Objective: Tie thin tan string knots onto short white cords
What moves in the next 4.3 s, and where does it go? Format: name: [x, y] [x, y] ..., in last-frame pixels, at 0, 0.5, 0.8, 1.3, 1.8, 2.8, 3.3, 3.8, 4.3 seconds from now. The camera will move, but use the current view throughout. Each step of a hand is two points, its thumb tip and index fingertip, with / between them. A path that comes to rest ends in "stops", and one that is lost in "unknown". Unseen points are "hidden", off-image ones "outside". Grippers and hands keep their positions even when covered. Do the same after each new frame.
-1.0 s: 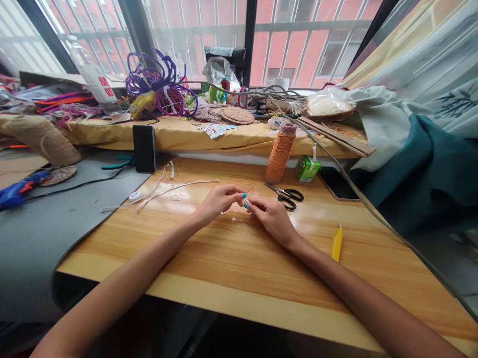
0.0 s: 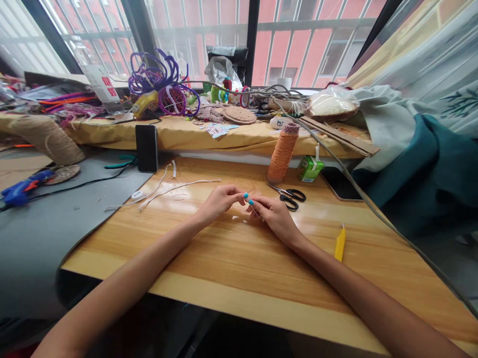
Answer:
short white cord: [249, 201] [252, 209] [249, 204] [249, 200] [251, 202] [252, 199] [258, 197] [253, 207] [263, 197]
thin tan string: [252, 192] [252, 192] [252, 192] [251, 191] [252, 191] [252, 190] [257, 181] [254, 190] [261, 177]
left hand: [248, 194]/[244, 203] [248, 197]/[249, 199] [248, 197]/[249, 199] [248, 192]/[254, 192] [251, 199]/[253, 198] [251, 196]/[250, 198] [258, 201]/[256, 195] [245, 201]/[247, 207] [256, 210]/[260, 210]
right hand: [252, 202]/[245, 206] [249, 203]/[248, 215] [248, 205]/[252, 218] [252, 203]/[248, 213] [251, 201]/[250, 212] [255, 196]/[251, 207] [262, 192]/[263, 203] [257, 210]/[261, 217] [267, 193]/[268, 205]

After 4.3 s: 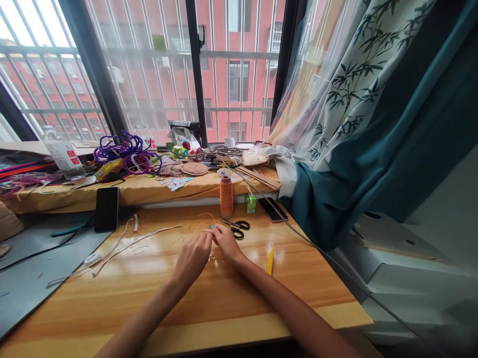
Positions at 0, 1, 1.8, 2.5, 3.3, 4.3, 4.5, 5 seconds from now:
left hand: [204, 244]/[210, 243] [210, 239]/[213, 243] [210, 226]/[212, 230] [211, 235]/[215, 238] [209, 229]/[213, 231] [207, 227]/[207, 233] stops

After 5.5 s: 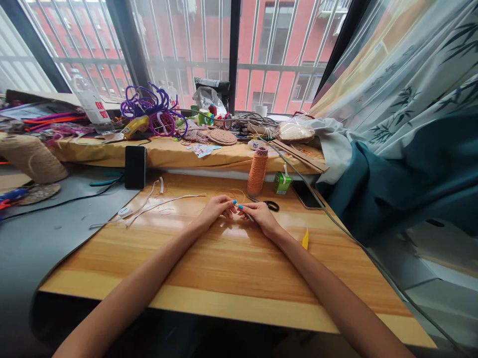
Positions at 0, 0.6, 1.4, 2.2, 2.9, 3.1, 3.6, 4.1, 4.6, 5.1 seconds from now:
thin tan string: [237, 192] [225, 205] [229, 208] [232, 208] [232, 209] [232, 209] [225, 206] [231, 212] [236, 211] [236, 204]
left hand: [237, 202]/[234, 206] [216, 190]/[216, 195] [232, 203]/[237, 203] [234, 202]/[237, 204] [234, 203]/[236, 205] [235, 203]/[237, 205] [221, 190]/[224, 192] [226, 204]/[226, 205] [237, 203]/[237, 205] [237, 206]/[234, 208]

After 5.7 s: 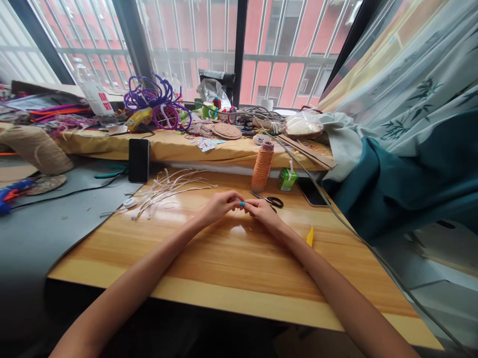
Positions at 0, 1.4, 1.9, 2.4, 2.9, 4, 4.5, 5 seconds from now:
left hand: [242, 203]/[243, 203] [245, 210]/[246, 201] [238, 205]/[237, 209] [245, 207]/[247, 210] [237, 203]/[237, 206] [238, 205]/[237, 208] [245, 209]/[246, 213] [250, 207]/[246, 212]
right hand: [242, 204]/[241, 212] [246, 197]/[248, 209] [242, 206]/[249, 217] [249, 198]/[249, 210] [244, 204]/[249, 216] [241, 207]/[246, 218] [248, 200]/[247, 212] [250, 195]/[252, 206]

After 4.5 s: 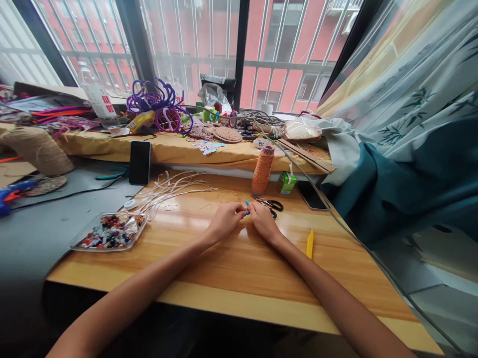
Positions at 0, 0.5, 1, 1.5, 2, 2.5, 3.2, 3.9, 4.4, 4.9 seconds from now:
short white cord: [247, 208] [248, 205] [242, 205] [241, 209] [246, 207] [243, 207] [247, 211] [243, 209] [254, 199] [247, 209]
thin tan string: [243, 215] [244, 213] [240, 212] [238, 214] [242, 215] [242, 213] [243, 217] [240, 214] [238, 205] [241, 212]
left hand: [245, 212]/[247, 216] [251, 210]/[246, 215] [241, 209]/[244, 204] [237, 209]/[237, 210] [244, 210]/[245, 215] [242, 210]/[245, 202] [245, 212]/[244, 214] [238, 207]/[239, 213] [244, 200]/[238, 204] [240, 211]/[243, 216]

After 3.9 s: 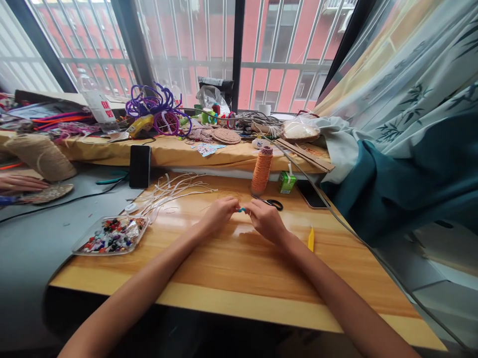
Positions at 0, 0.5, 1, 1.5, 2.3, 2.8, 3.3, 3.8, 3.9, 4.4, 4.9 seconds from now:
short white cord: [243, 210] [254, 199] [248, 210] [254, 200] [254, 220] [247, 212] [260, 209] [245, 205] [245, 207] [257, 226] [248, 215]
thin tan string: [240, 215] [238, 206] [241, 213] [238, 203] [242, 215] [242, 212] [242, 210] [238, 206] [239, 209] [203, 210] [210, 208]
left hand: [238, 208]/[240, 213] [244, 201]/[238, 205] [240, 212]/[243, 217] [241, 200]/[237, 204] [241, 214]/[243, 217] [240, 209]/[243, 211] [244, 207]/[245, 208] [237, 202]/[239, 205] [239, 205]/[242, 208] [241, 211]/[246, 213] [246, 213]/[247, 215]

